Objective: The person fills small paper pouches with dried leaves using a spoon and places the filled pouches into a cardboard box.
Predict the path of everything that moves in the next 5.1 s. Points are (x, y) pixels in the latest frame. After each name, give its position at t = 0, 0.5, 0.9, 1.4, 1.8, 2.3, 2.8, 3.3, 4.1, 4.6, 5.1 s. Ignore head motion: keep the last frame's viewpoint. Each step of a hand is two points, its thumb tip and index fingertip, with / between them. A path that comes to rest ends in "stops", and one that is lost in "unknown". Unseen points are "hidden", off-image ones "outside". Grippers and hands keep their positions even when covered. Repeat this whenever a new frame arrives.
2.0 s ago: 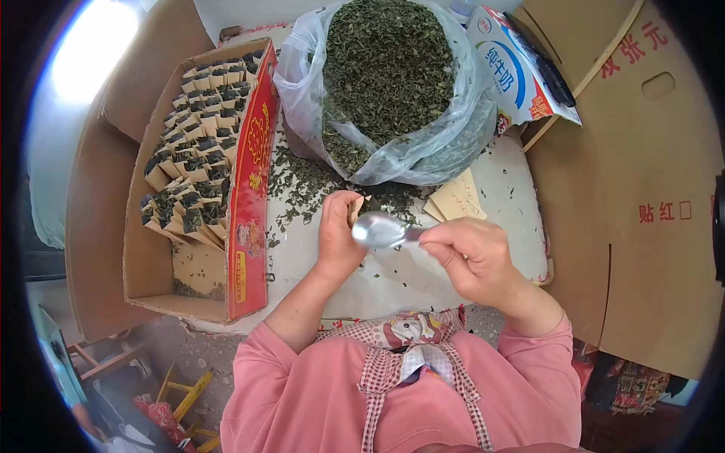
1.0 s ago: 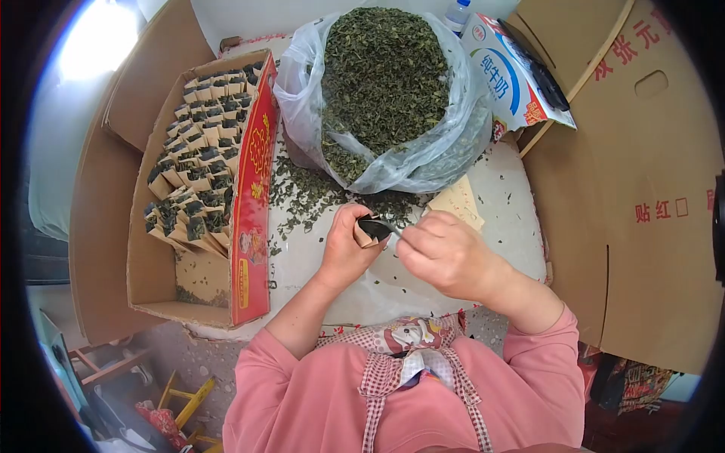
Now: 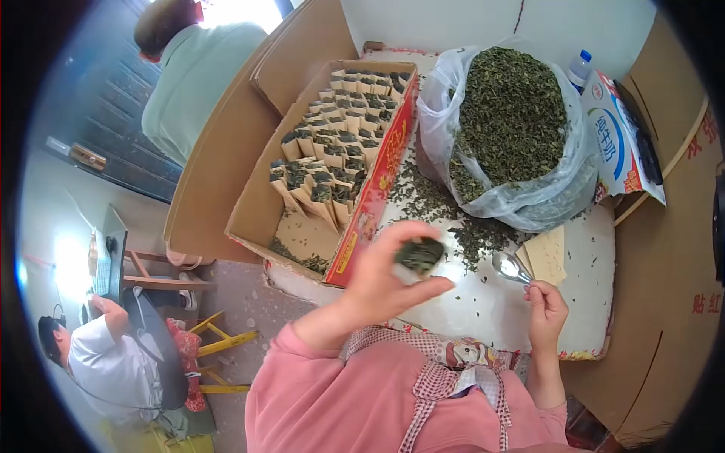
metal spoon: (517, 272) (505, 275) (508, 277) (503, 279) (502, 280) (506, 275) (512, 276) (505, 274) (495, 272) (499, 255) (482, 258)
small brown paper pouch: (417, 258) (285, 207) (291, 203) (296, 201) (302, 205) stops
small brown paper pouch: (546, 256) (546, 256) (546, 256) (546, 256) (546, 256) (546, 256) (544, 250) (509, 273) (440, 237) (454, 242) (461, 255)
left hand: (444, 287)/(427, 232) (311, 227)/(283, 195) (311, 222)/(284, 190) (317, 218)/(287, 195) (323, 222)/(293, 188) (355, 244)/(347, 205) (461, 299)/(470, 278) (508, 304)/(507, 265) (457, 242)/(451, 220) (455, 247)/(457, 220) (456, 253)/(462, 234)
right hand: (533, 289)/(531, 284) (524, 290)/(521, 286) (522, 290)/(520, 288) (520, 291)/(517, 287) (519, 292)/(516, 289) (512, 298)/(512, 292) (535, 276)/(555, 256) (505, 299)/(534, 267) (504, 305)/(508, 288) (518, 281)/(519, 275) (494, 264)/(496, 260)

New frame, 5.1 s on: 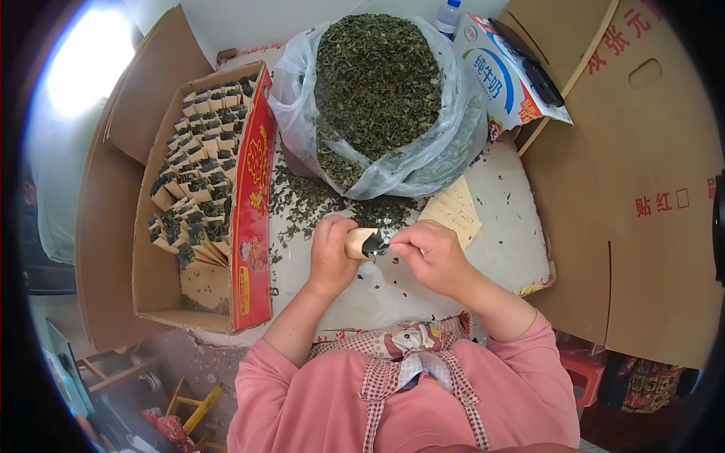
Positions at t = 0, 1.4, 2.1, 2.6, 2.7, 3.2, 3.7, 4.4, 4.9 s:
metal spoon: (381, 245) (397, 139) (390, 159) (382, 223) (381, 222) (376, 199) (381, 146) (383, 132) (393, 201)
small brown paper pouch: (362, 243) (356, 238) (350, 233) (346, 232) stops
left hand: (355, 244)/(353, 225) (360, 240)/(347, 225) (367, 240)/(344, 220) (364, 240)/(343, 216) stops
right hand: (397, 246)/(398, 242) (407, 132)/(406, 131) (422, 171)/(420, 166) (416, 222)/(413, 219) (413, 224)/(406, 222) (415, 209)/(409, 202) (394, 142)/(390, 139) (399, 133)/(397, 127) (422, 204)/(418, 197)

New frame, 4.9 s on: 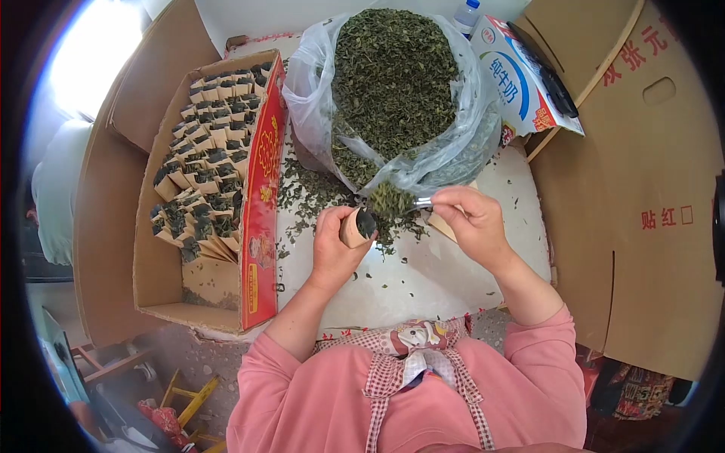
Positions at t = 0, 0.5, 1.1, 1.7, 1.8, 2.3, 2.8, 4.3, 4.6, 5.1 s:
metal spoon: (410, 203) (402, 213) (385, 215) (388, 219) (399, 211) (407, 252) (412, 206) (408, 234) (400, 227) (369, 230)
right hand: (438, 207)/(435, 200) (433, 221)/(422, 219) (421, 248)/(409, 234) (426, 250)/(415, 234) (439, 240)/(429, 227) (434, 249)/(432, 246) (428, 213)/(426, 210) (442, 246)/(440, 240) (441, 245)/(435, 238) (411, 267)/(401, 251)

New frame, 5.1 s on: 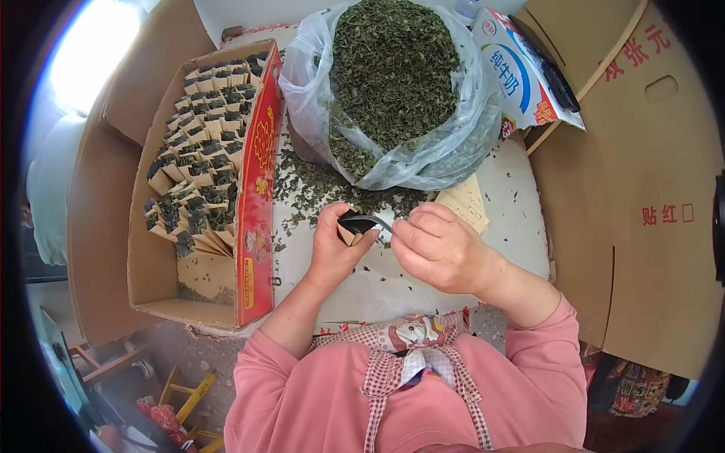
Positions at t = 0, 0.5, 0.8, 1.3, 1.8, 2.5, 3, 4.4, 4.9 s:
metal spoon: (368, 222) (394, 205) (391, 218) (413, 228) (426, 242) (430, 241) (431, 243) (444, 243) (445, 244)
small brown paper pouch: (352, 230) (358, 230) (359, 231) (358, 238) (362, 245) (147, 251) (155, 244) (159, 223) (159, 223)
small brown paper pouch: (462, 204) (462, 204) (462, 204) (462, 204) (462, 204) (462, 204) (462, 204) (462, 204) (500, 214)
left hand: (374, 235)/(350, 212) (379, 239)/(357, 214) (379, 239)/(357, 213) (377, 252)/(364, 216) (385, 269)/(359, 225) (174, 266)/(139, 240) (174, 251)/(153, 238) (163, 273)/(142, 234) (394, 294)/(401, 275)
right hand: (411, 260)/(401, 244) (435, 225)/(426, 217) (432, 249)/(424, 236) (435, 263)/(429, 249) (450, 253)/(449, 248) (452, 250)/(450, 246) (451, 252)/(449, 249) (441, 271)/(443, 259) (457, 231)/(470, 205)

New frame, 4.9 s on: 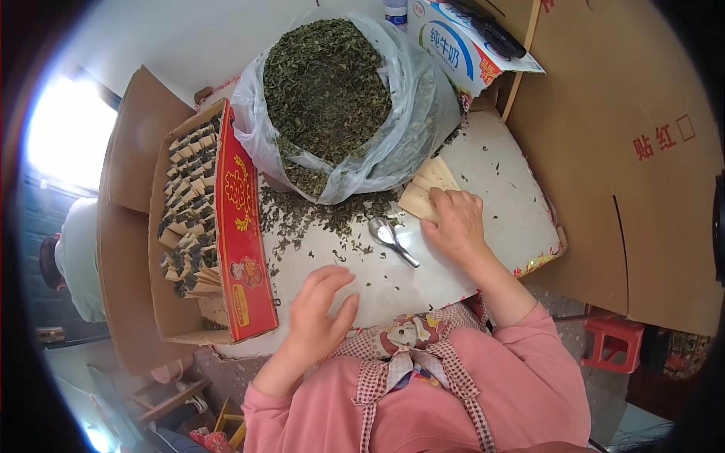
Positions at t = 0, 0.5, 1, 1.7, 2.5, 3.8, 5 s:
metal spoon: (391, 240) (385, 237) (381, 234) (364, 244) (361, 247) (369, 126) (356, 133)
small brown paper pouch: (424, 197) (371, 250) (326, 243) (336, 239) (347, 247) (339, 241) (334, 238)
left hand: (351, 297)/(349, 278) (396, 251)/(396, 224) (326, 237)/(326, 215) (334, 244)/(327, 218) (346, 247)/(337, 226) (340, 240)/(328, 233) (342, 238)/(325, 228)
right hand: (429, 222)/(435, 192) (386, 275)/(385, 228) (400, 261)/(393, 241) (401, 236)/(394, 239) (377, 249)/(371, 241) (388, 132)/(384, 124) (371, 119)/(371, 122)

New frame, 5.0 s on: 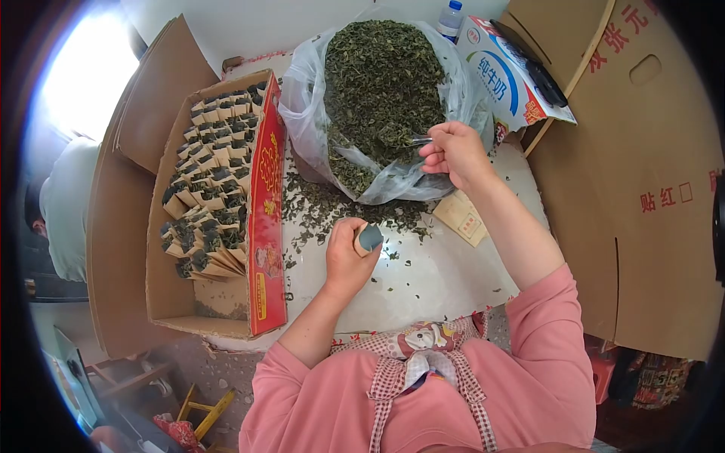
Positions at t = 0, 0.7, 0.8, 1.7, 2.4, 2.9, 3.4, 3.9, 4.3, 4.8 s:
metal spoon: (412, 140) (400, 219) (398, 221) (386, 222) (395, 151) (391, 146) (397, 158) (396, 218) (379, 211) (373, 226)
left hand: (377, 240)/(364, 227) (369, 238)/(352, 219) (368, 240)/(351, 218) (369, 241)/(356, 218) (372, 243)/(358, 221) (373, 237)/(358, 221) (373, 238)/(356, 220) (375, 244)/(357, 220) (375, 243)/(356, 219) (375, 243)/(356, 225)
right hand: (431, 131)/(428, 133) (425, 201)/(419, 204) (420, 205)/(415, 208) (411, 211)/(407, 208) (410, 142)/(409, 141) (403, 136)/(398, 137) (425, 153)/(417, 152) (420, 204)/(413, 206) (411, 223)/(404, 212) (414, 246)/(394, 233)

